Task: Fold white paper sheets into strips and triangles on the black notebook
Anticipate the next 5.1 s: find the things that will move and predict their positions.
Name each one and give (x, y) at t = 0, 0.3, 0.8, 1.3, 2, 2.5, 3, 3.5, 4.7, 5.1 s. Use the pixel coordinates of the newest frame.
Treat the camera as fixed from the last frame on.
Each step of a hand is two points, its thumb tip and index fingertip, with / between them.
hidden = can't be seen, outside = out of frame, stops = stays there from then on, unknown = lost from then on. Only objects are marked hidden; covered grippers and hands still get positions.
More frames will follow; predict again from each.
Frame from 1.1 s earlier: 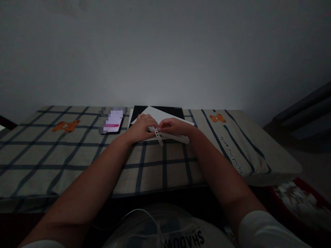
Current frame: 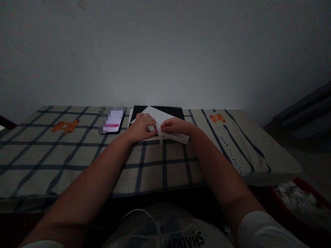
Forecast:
perforated paper strip: (160, 136) (153, 138) (159, 135) (170, 127) (150, 133) (152, 133) (154, 134) (149, 135) (156, 136) (147, 139)

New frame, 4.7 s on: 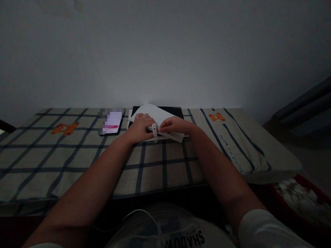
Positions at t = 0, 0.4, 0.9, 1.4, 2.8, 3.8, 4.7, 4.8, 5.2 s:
perforated paper strip: (156, 136) (146, 140) (148, 140) (156, 142) (160, 140) (152, 145) (156, 146) (161, 146) (163, 143)

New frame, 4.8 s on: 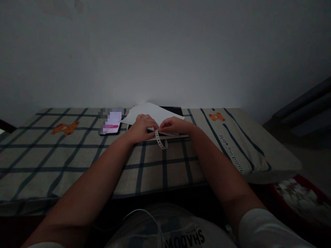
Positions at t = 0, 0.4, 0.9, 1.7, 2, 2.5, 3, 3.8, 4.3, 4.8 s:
perforated paper strip: (161, 146) (163, 143) (157, 145) (159, 153) (157, 151) (157, 152) (163, 150) (160, 152) (158, 152) (162, 150)

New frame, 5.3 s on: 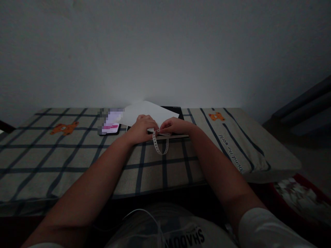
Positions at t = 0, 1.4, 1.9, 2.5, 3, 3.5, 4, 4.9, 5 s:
perforated paper strip: (159, 152) (155, 151) (156, 151) (156, 151) (154, 150) (156, 147) (157, 147) (152, 149) (151, 148)

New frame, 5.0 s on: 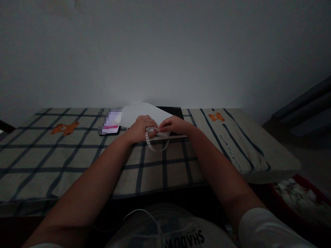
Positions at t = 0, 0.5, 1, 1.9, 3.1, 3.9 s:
perforated paper strip: (152, 148) (155, 146) (145, 148) (146, 151) (147, 150) (151, 147)

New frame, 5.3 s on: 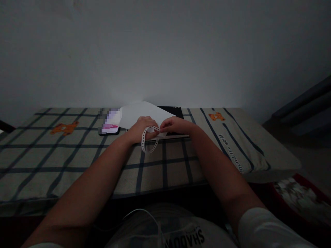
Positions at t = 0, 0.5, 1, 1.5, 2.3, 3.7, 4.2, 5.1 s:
white paper sheet: (146, 116) (146, 116) (146, 119) (152, 121) stops
perforated paper strip: (144, 149) (144, 149) (168, 140) (168, 138) (168, 131) (156, 120) (157, 122) (157, 123)
left hand: (159, 133)/(158, 132) (159, 131)/(158, 132) (164, 133)/(166, 133) (159, 131)/(161, 129) (167, 131)/(166, 130) (150, 111)/(149, 113) stops
right hand: (161, 132)/(160, 133) (161, 130)/(161, 131) (167, 123)/(169, 122) (174, 118)/(175, 119) (172, 110)/(171, 110) (160, 121)/(159, 122) (159, 122)/(160, 125) (159, 125)/(159, 125)

